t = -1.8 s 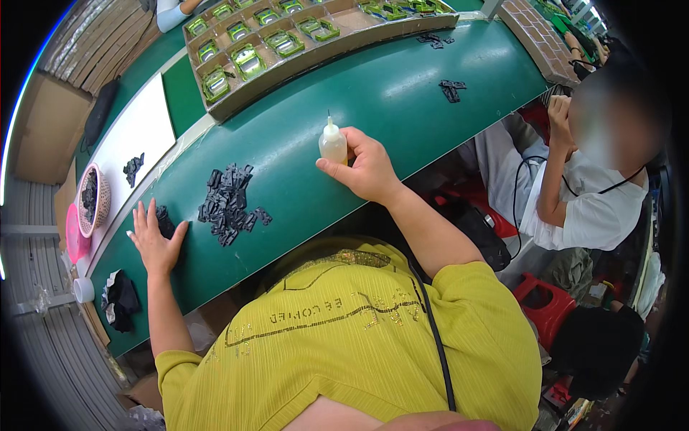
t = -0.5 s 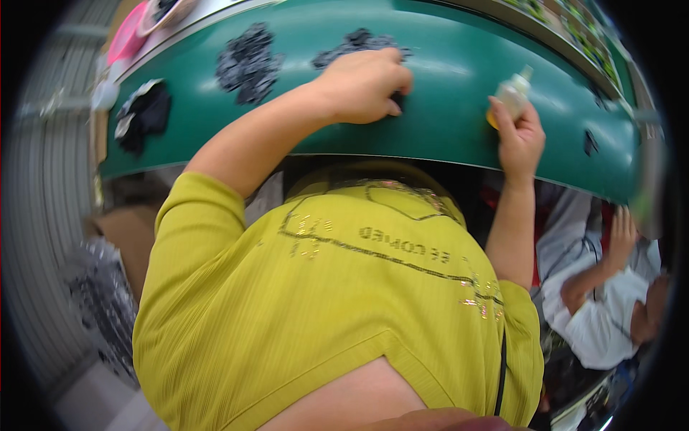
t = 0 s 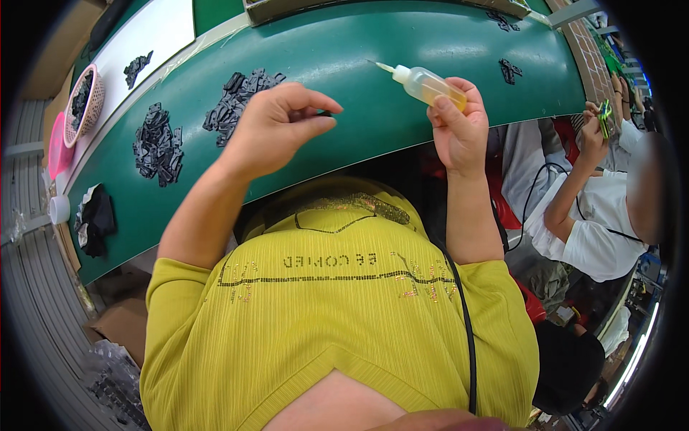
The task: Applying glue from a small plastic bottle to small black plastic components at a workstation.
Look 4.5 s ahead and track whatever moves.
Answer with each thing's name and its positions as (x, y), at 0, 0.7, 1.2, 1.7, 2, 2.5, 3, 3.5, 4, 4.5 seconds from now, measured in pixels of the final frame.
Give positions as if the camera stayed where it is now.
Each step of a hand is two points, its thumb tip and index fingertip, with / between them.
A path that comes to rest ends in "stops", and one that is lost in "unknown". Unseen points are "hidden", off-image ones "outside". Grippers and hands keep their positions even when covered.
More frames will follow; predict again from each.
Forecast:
small plastic glue bottle: (433, 88) (415, 94) (405, 100) (400, 104) (401, 104) (400, 105) (399, 105) (399, 106) (395, 107) (460, 77)
small black plastic component: (324, 113) (339, 120) (341, 123) (341, 124) (341, 124) (342, 124) (342, 123) (342, 125) (352, 114) (362, 103)
left hand: (328, 124)/(334, 108) (342, 127)/(343, 115) (342, 130)/(343, 119) stops
right hand: (446, 96)/(444, 76) (403, 98)/(405, 74) (388, 98)/(392, 91) (383, 99)/(387, 93) (382, 100)/(387, 96) (381, 101)/(387, 95) (379, 98)/(385, 95) (384, 106)/(387, 96) (378, 108)/(380, 101) (468, 72)/(446, 67)

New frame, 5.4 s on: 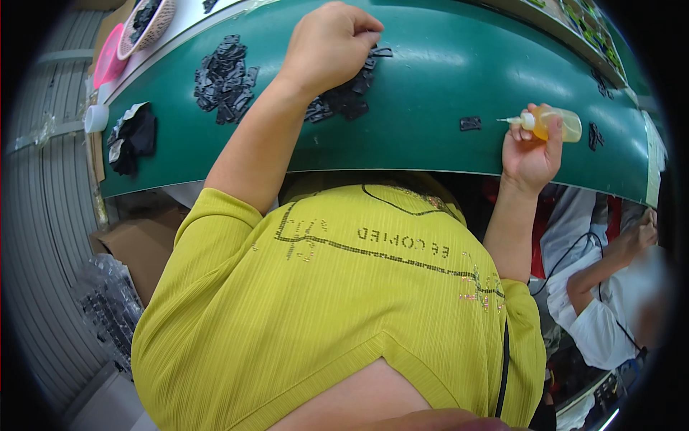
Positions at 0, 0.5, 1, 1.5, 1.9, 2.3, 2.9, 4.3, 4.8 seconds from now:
small plastic glue bottle: (552, 124) (525, 141) (537, 142) (539, 140) (544, 139) (544, 137) (537, 141) (525, 133) (510, 138)
small black plastic component: (371, 45) (438, 138) (439, 135) (445, 124) (432, 97) (433, 109) (443, 125) (443, 117) (443, 117)
left hand: (381, 40)/(379, 30) (444, 127)/(450, 119) (444, 125)/(449, 120) (438, 133)/(444, 119) (436, 104)/(450, 103) (440, 98)/(449, 98) (446, 119)/(447, 114) (443, 121)/(444, 112) (444, 118)/(445, 108)
right hand: (558, 123)/(547, 109) (518, 134)/(520, 124) (538, 140)/(532, 123) (541, 139)/(534, 123) (549, 140)/(536, 121) (549, 139)/(536, 121) (541, 139)/(530, 117) (510, 122)/(515, 117) (495, 132)/(502, 121)

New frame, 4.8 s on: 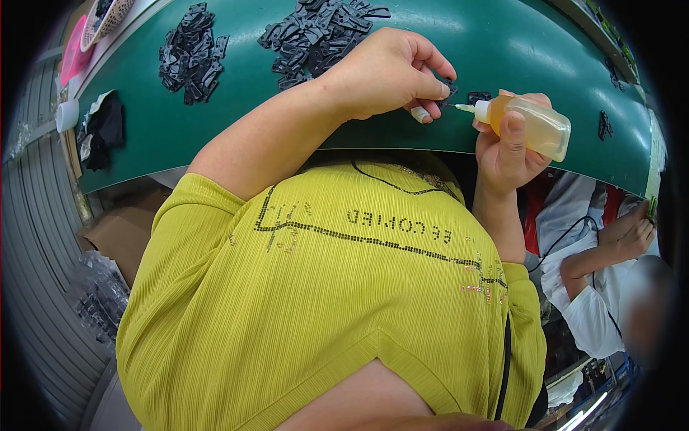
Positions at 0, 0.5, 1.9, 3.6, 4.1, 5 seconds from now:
small plastic glue bottle: (527, 124) (522, 123) (565, 123) (531, 128) (524, 128) (560, 118)
small black plastic component: (448, 89) (448, 90) (471, 88) stops
small black plastic component: hidden hidden (385, 27) (449, 98) (451, 101) (492, 82)
left hand: (448, 90)/(449, 79) (449, 91)/(450, 79) (415, 38)/(406, 29) (448, 100)/(449, 91) (450, 100)/(449, 91) (427, 53)/(410, 42)
right hand: (510, 114)/(518, 104) (503, 111)/(515, 103) (566, 119)/(560, 106) (517, 117)/(524, 105) (505, 116)/(513, 104) (561, 113)/(554, 101)

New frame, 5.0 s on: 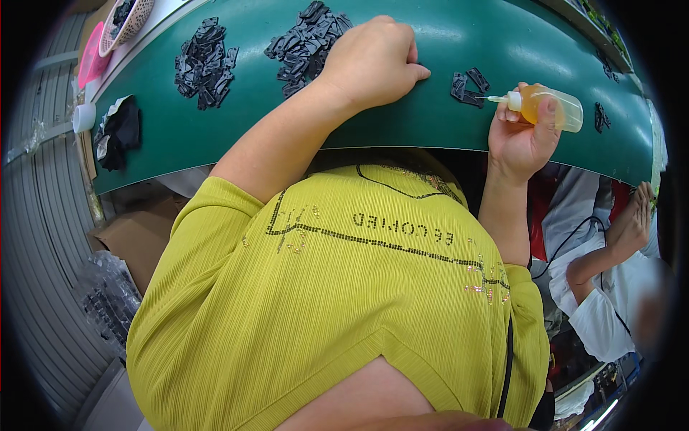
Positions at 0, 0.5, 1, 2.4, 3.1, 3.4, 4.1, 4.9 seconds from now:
small plastic glue bottle: (549, 108) (542, 112) (525, 116) (516, 118) (549, 111) (546, 104) (540, 107) (522, 103)
small black plastic component: hidden (425, 79) (446, 98) hidden (474, 72) stops
small black plastic component: hidden hidden hidden hidden hidden (377, 58) (442, 89) (446, 94)
left hand: (419, 58)/(403, 49) (418, 81)/(411, 63) (445, 108)/(444, 96) unknown
right hand: (550, 103)/(542, 92) (540, 103)/(534, 93) (509, 104)/(511, 98) (499, 108)/(503, 99) (553, 107)/(544, 97) (547, 99)/(536, 88) (537, 98)/(531, 89) (508, 89)/(508, 85)

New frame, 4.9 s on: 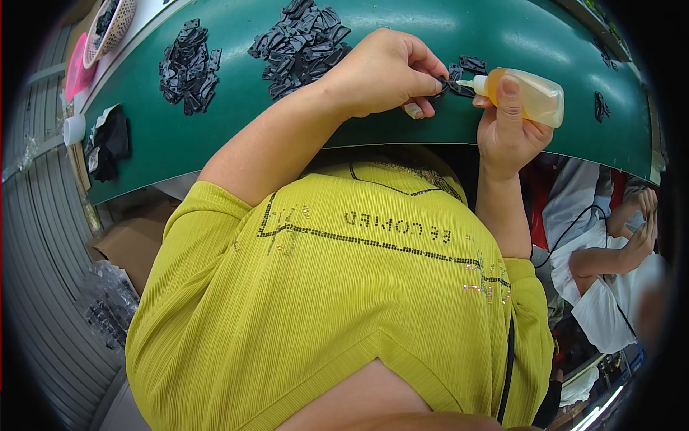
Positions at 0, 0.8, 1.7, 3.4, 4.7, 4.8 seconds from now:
small plastic glue bottle: (522, 95) (512, 103) (550, 99) (523, 98) (538, 101) (550, 99)
small black plastic component: (441, 86) (438, 88) (462, 44) stops
left hand: (441, 85)/(440, 79) (441, 82)/(439, 76) (370, 49)/(360, 33) (445, 90)/(441, 80) (443, 82)/(441, 77) (442, 78)/(442, 70)
right hand: (508, 80)/(507, 76) (493, 94)/(497, 87) (554, 97)/(543, 84) (507, 82)/(506, 78) (529, 91)/(527, 88) (551, 96)/(538, 83)

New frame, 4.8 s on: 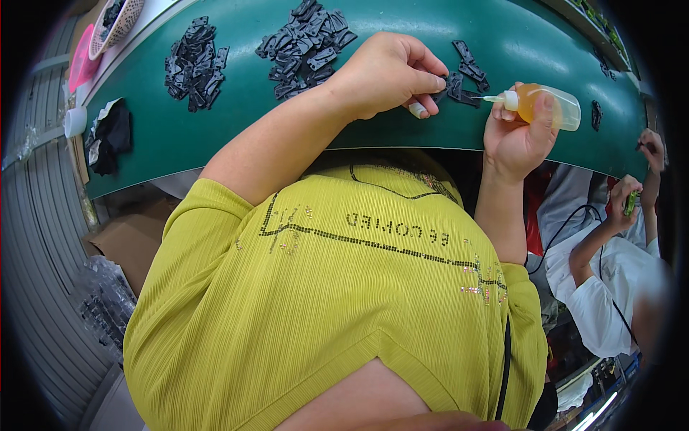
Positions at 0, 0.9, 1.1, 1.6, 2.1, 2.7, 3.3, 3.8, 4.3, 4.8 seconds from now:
small plastic glue bottle: (546, 107) (542, 104) (543, 104) (535, 111) (523, 109) (515, 106) (515, 115) (510, 113) (547, 109) (543, 105)
small black plastic component: (440, 91) (472, 85) stops
small black plastic component: hidden (356, 25) (408, 34) (433, 95) (440, 96) (441, 96) (440, 95) (440, 95) (440, 52) (459, 59)
small black plastic component: hidden hidden hidden (351, 18) (351, 18) (351, 18) (351, 18) (351, 18) (351, 18) (364, 10)
left hand: (443, 84)/(443, 77) (352, 31)/(339, 22) (409, 42)/(400, 35) (432, 100)/(438, 82) (433, 103)/(437, 87) (433, 103)/(437, 88) (436, 99)/(438, 83) (437, 99)/(439, 83) (457, 65)/(449, 37) (364, 10)/(346, 11)
right hand: (548, 103)/(535, 91) (544, 98)/(536, 91) (544, 98)/(536, 90) (531, 104)/(526, 92) (508, 98)/(505, 93) (498, 94)/(497, 90) (499, 105)/(501, 98) (488, 103)/(492, 97) (550, 104)/(538, 95) (543, 101)/(534, 88)

